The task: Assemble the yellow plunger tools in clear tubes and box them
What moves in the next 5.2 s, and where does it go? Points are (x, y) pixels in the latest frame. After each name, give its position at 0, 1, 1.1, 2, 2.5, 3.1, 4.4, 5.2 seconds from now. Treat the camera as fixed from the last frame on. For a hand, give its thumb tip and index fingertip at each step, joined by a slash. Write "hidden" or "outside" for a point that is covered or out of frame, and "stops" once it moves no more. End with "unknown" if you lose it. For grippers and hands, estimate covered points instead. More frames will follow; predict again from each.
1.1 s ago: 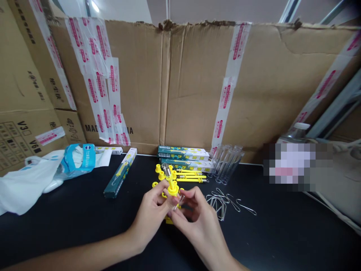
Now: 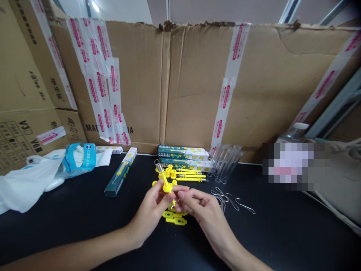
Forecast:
yellow plunger rod with spring and cap: (168, 187) (170, 191) (172, 192) (168, 212) (173, 216) (169, 200) (166, 198) (163, 203)
bent metal wire hook: (174, 204) (177, 202) (178, 202) (192, 211) (195, 217) (191, 202) (181, 195) (181, 203)
left hand: (178, 193)/(180, 192) (181, 195)/(177, 196) (181, 197)/(176, 198) (182, 204)/(172, 211) (184, 214)/(177, 216) (183, 199)/(181, 200) (181, 195)/(174, 189) (176, 195)/(174, 211)

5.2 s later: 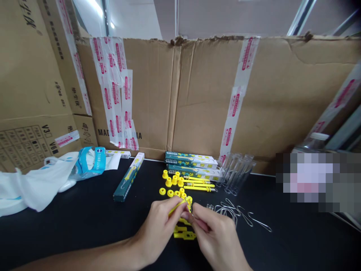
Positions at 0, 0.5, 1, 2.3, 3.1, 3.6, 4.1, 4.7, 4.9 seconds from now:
yellow plunger rod with spring and cap: (171, 211) (171, 210) (174, 202) (176, 203) (172, 196) (170, 194) (175, 193) (176, 201) (173, 198)
bent metal wire hook: (190, 213) (191, 205) (195, 194) (180, 242) (179, 226) (178, 223) (185, 211) (179, 235) (183, 237)
left hand: (185, 204)/(183, 221) (185, 202)/(184, 215) (185, 201)/(180, 193) (179, 187)/(184, 189) (175, 184)/(173, 185) (175, 184)/(172, 180) (179, 189)/(169, 186) (181, 190)/(174, 186) (177, 185)/(172, 187)
right hand: (186, 211)/(208, 233) (188, 207)/(194, 218) (198, 193)/(197, 201) (169, 252)/(182, 250) (181, 231)/(179, 234) (176, 237)/(179, 235) (179, 215)/(184, 198) (176, 224)/(182, 207) (181, 223)/(179, 210)

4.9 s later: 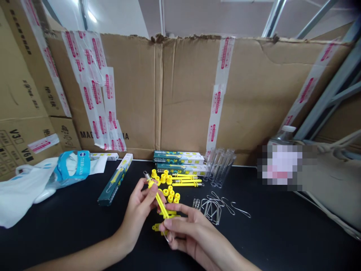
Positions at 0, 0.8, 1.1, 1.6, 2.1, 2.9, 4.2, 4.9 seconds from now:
yellow plunger rod with spring and cap: (158, 198) (155, 207) (147, 209) (157, 207) (160, 216) (161, 219) hidden (164, 221)
bent metal wire hook: (168, 235) (152, 253) (150, 235) (154, 231) (156, 246) hidden hidden hidden
flat yellow slotted handle tab: (171, 232) (171, 232) (168, 234) (174, 206) (185, 194) (182, 202) (177, 231) (186, 204)
left hand: (162, 185)/(158, 186) (162, 188)/(161, 194) (157, 187)/(156, 200) (166, 197)/(169, 213) (174, 206)/(176, 207) (174, 210)/(173, 220) (173, 211)/(175, 223) (172, 214)/(176, 217)
right hand: (164, 222)/(165, 209) (176, 207)/(173, 209) (168, 241)/(165, 235) (178, 210)/(176, 204) (191, 199)/(186, 195) (194, 199)/(188, 201) (188, 222)/(182, 225) (195, 198)/(189, 198)

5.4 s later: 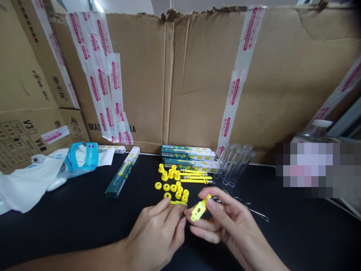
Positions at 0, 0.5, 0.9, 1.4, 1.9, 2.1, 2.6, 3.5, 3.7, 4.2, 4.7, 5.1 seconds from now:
yellow plunger rod with spring and cap: (174, 221) (174, 222) (175, 224) (174, 225) (173, 225) (173, 225) hidden hidden hidden (156, 225) stops
flat yellow slotted handle tab: (200, 209) (199, 210) (200, 198) (199, 205) (200, 205) (201, 203) (202, 204) (197, 208) (194, 209) (191, 214) (186, 213) (185, 214)
left hand: (182, 216)/(188, 220) (183, 217)/(186, 226) (177, 215)/(181, 230) (184, 217)/(182, 227) (176, 223)/(183, 215) (174, 222)/(183, 221) (183, 220)/(185, 227) (174, 220)/(182, 223) (173, 220)/(180, 225) (172, 219)/(178, 225) stops
right hand: (205, 199)/(199, 198) (201, 199)/(197, 200) (205, 194)/(198, 194) (204, 197)/(198, 198) (205, 197)/(200, 199) (206, 196)/(201, 197) (209, 197)/(203, 197) (204, 202)/(196, 203) (199, 208)/(192, 204) (202, 221)/(189, 209) (203, 223)/(190, 216) (204, 224)/(188, 221)

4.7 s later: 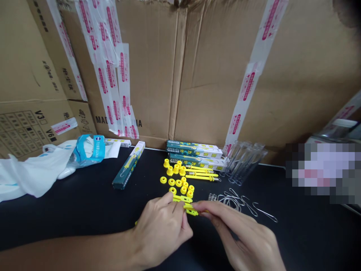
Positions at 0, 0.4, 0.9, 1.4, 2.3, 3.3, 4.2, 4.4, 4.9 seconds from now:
flat yellow slotted handle tab: (193, 207) (192, 208) (191, 210) (191, 211) (196, 208) (199, 201) (199, 203) (197, 207) (192, 205)
right hand: (210, 218)/(198, 210) (211, 219)/(196, 215) (210, 228)/(193, 221) (211, 225)/(191, 218) (204, 211)/(195, 205) (207, 195)/(200, 199) (205, 203)/(198, 200) (204, 211)/(194, 205) (206, 216)/(193, 211)

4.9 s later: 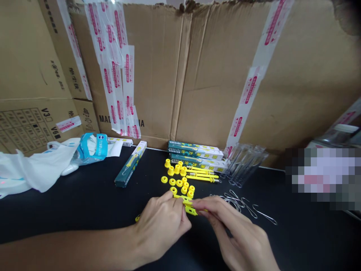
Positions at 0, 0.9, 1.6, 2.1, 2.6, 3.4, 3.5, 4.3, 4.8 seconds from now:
yellow plunger rod with spring and cap: (161, 212) (160, 213) (160, 212) hidden hidden (179, 209) (179, 205) (177, 206) (175, 206)
bent metal wire hook: hidden hidden hidden hidden (156, 196) hidden hidden (150, 195) (149, 196)
flat yellow slotted handle tab: (193, 204) (193, 208) (191, 213) (202, 205) (203, 206) (205, 198) (205, 195) (201, 203) (202, 201)
left hand: (176, 210)/(179, 215) (174, 209)/(177, 215) (177, 205)/(177, 214) (186, 207)/(187, 217) (194, 211)/(191, 215) (194, 209)/(188, 213) (189, 204)/(188, 209) (187, 201)/(186, 214) (188, 204)/(188, 214)
right hand: (206, 215)/(194, 210) (206, 217)/(189, 211) (198, 229)/(186, 219) (203, 204)/(200, 205) (201, 205)/(203, 211) (209, 191)/(208, 200) (210, 189)/(207, 197) (207, 207)/(197, 207) (206, 199)/(205, 215)

